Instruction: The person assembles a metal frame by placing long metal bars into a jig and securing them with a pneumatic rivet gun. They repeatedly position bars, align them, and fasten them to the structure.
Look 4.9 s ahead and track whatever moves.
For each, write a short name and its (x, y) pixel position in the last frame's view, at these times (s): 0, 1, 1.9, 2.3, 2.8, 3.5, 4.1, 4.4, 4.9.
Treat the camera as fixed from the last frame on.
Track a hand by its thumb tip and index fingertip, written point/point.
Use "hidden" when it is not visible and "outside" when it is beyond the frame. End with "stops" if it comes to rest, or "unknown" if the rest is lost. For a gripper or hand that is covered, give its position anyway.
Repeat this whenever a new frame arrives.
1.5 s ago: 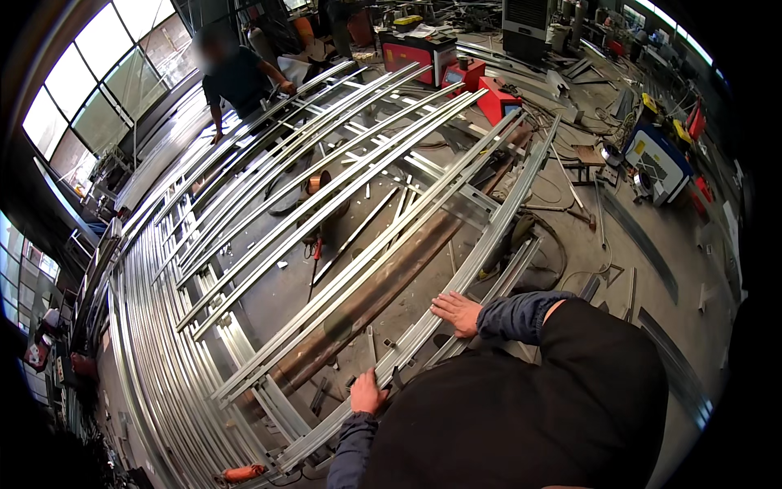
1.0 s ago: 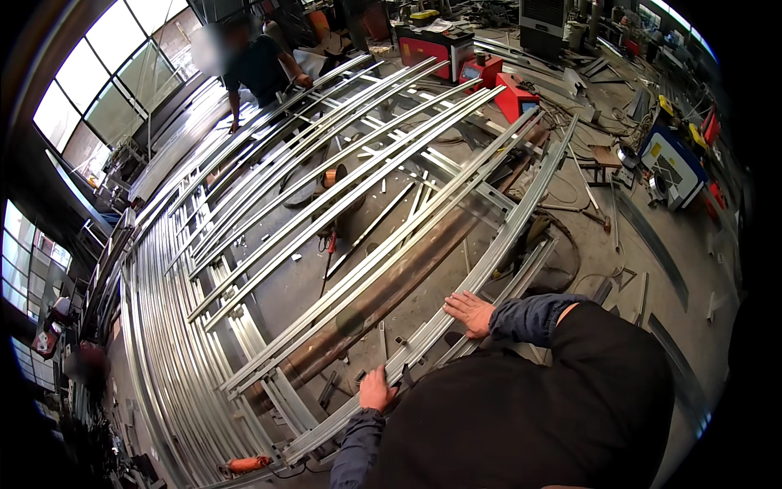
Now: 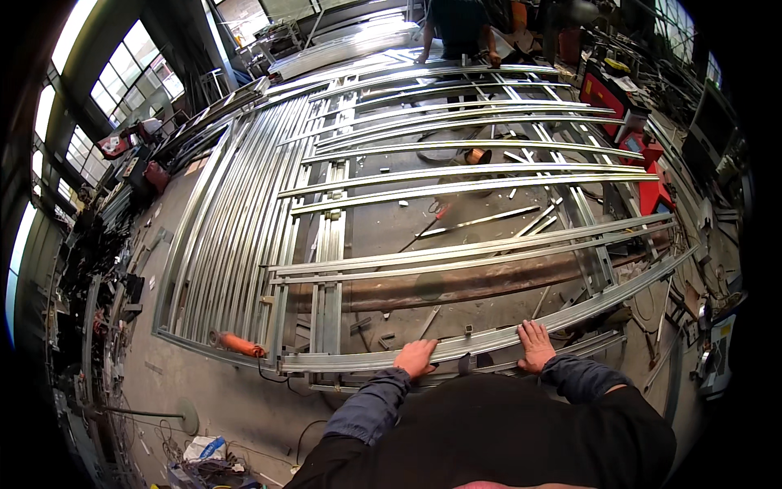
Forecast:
left hand: (434, 366)/(436, 342) (440, 362)/(439, 336) (309, 481)/(301, 474) (274, 475)/(267, 470) (229, 439)/(228, 436) (175, 369)/(176, 363) (171, 343)/(173, 333) (174, 347)/(177, 337) (177, 350)/(179, 338)

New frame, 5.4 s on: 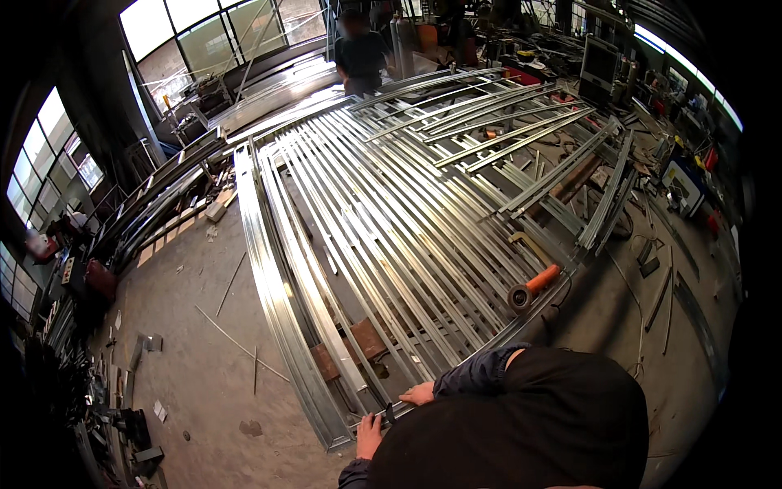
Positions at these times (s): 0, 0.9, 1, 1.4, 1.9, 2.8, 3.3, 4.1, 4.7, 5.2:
left hand: (390, 429)/(379, 415) (392, 434)/(376, 413) (392, 434)/(376, 413) (392, 436)/(376, 413) (391, 435)/(375, 413) (389, 434)/(371, 416) (390, 434)/(372, 416) (381, 434)/(366, 418) (371, 430)/(364, 419) (369, 428)/(361, 418)
right hand: (412, 409)/(397, 398) (419, 408)/(403, 394) (420, 408)/(404, 393) (425, 408)/(405, 392) (429, 389)/(418, 375) (434, 382)/(434, 364) (426, 387)/(425, 370) (464, 340)/(473, 322) (471, 291)/(489, 284) (493, 261)/(510, 266)

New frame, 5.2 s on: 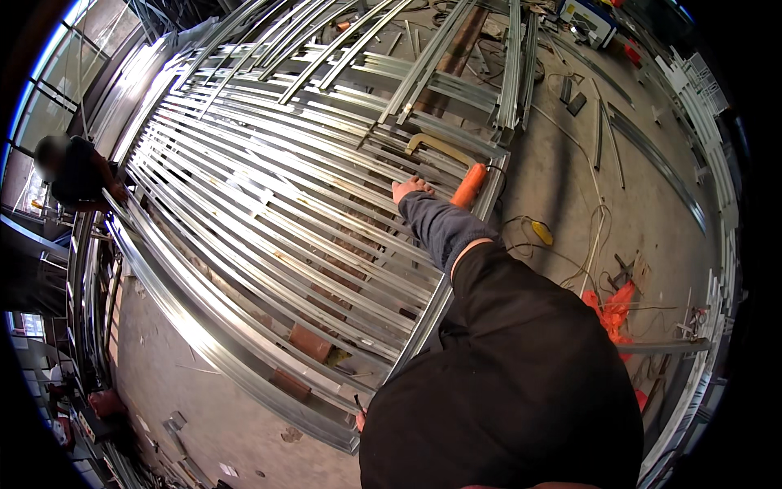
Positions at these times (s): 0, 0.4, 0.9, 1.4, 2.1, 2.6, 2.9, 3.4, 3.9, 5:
left hand: (371, 409)/(359, 403) (377, 408)/(360, 403) (395, 410)/(367, 404) (392, 405)/(364, 401) (393, 413)/(363, 401) (386, 413)/(358, 400) (398, 405)/(369, 402) (427, 380)/(404, 369) (420, 358)/(406, 339) (405, 351)/(394, 336)
right hand: (397, 183)/(421, 177) (416, 170)/(442, 162) (362, 346)/(356, 331) (422, 340)/(399, 316) (422, 337)/(402, 313) (418, 339)/(401, 317) (469, 332)/(455, 320) (549, 160)/(554, 132) (517, 252)/(508, 228) (547, 277)/(547, 286)

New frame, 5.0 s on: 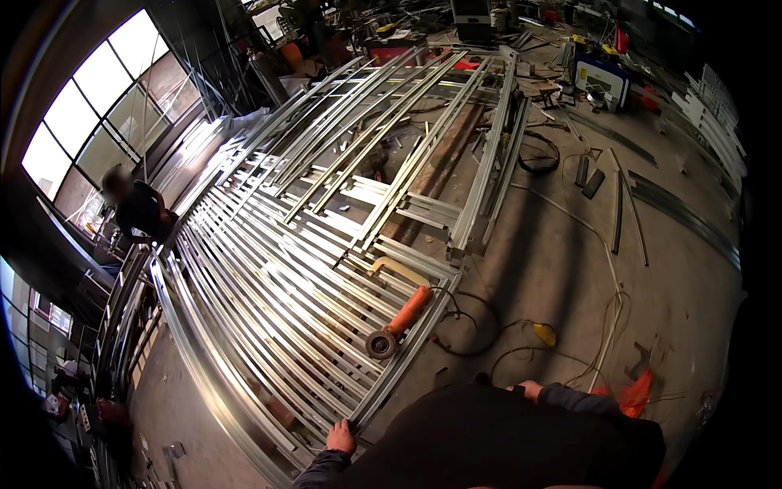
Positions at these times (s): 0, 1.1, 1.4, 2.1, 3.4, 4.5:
long galvanized metal bar: (420, 149) (420, 149) (420, 149) (420, 149) (445, 138) (477, 145)
left hand: (352, 433)/(347, 420) (503, 228)/(495, 210) (486, 196)/(469, 182) (483, 210)/(469, 195) (492, 192)/(485, 187) (471, 160)/(458, 153)
right hand: (508, 389)/(510, 397) (570, 357)/(570, 357) (578, 245)/(578, 246) (547, 161)/(545, 163) (445, 124)/(441, 123) (494, 103)/(492, 102)

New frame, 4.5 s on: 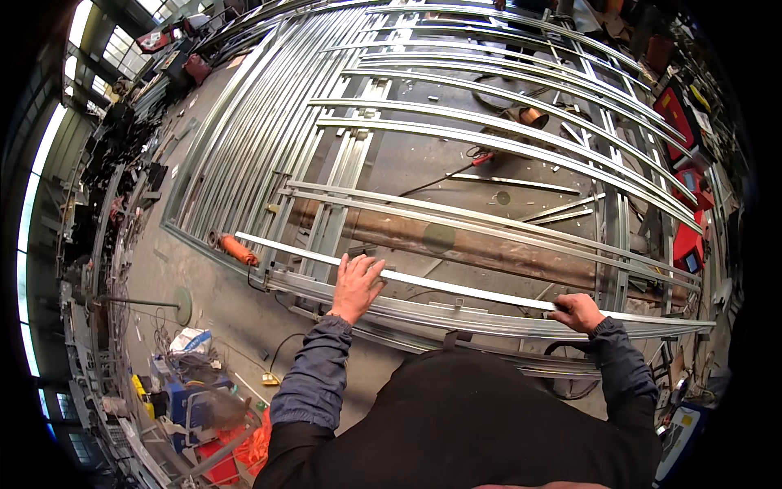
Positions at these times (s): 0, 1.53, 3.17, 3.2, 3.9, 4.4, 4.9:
long galvanized metal bar: (464, 290) (484, 321) (486, 333) stops
pair of long galvanized metal bars: (489, 225) (489, 225) (540, 239) (539, 239) (530, 236) (526, 234) (525, 232)
left hand: (382, 285)/(382, 263) (421, 314)/(419, 307) (413, 320)/(408, 311) stops
right hand: (549, 317)/(559, 310) (560, 329)/(565, 326) (539, 240)/(539, 236) stops

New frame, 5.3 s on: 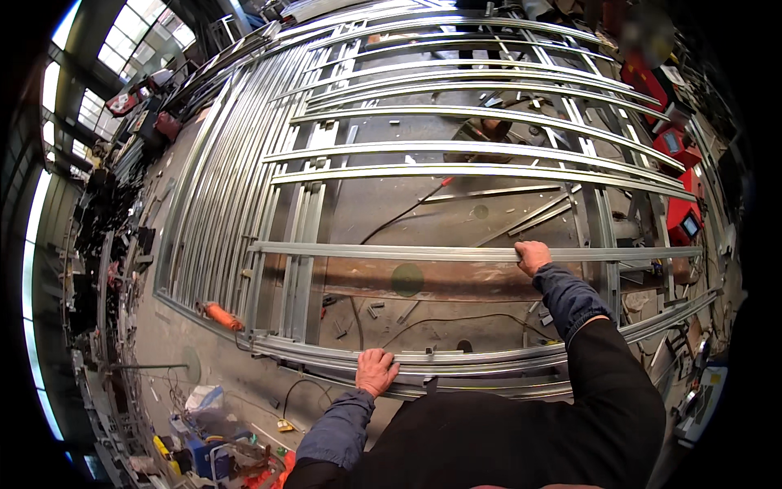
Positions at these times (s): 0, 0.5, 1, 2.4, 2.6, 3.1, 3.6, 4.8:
pair of long galvanized metal bars: (479, 254) (469, 254) (540, 248) stops
right hand: (521, 257)/(521, 253) (519, 260)/(521, 252) (515, 145)/(523, 108) (497, 365)/(499, 351) (490, 357)/(494, 351) (486, 353)/(490, 348) (482, 368)/(491, 351) (485, 370)/(495, 353)

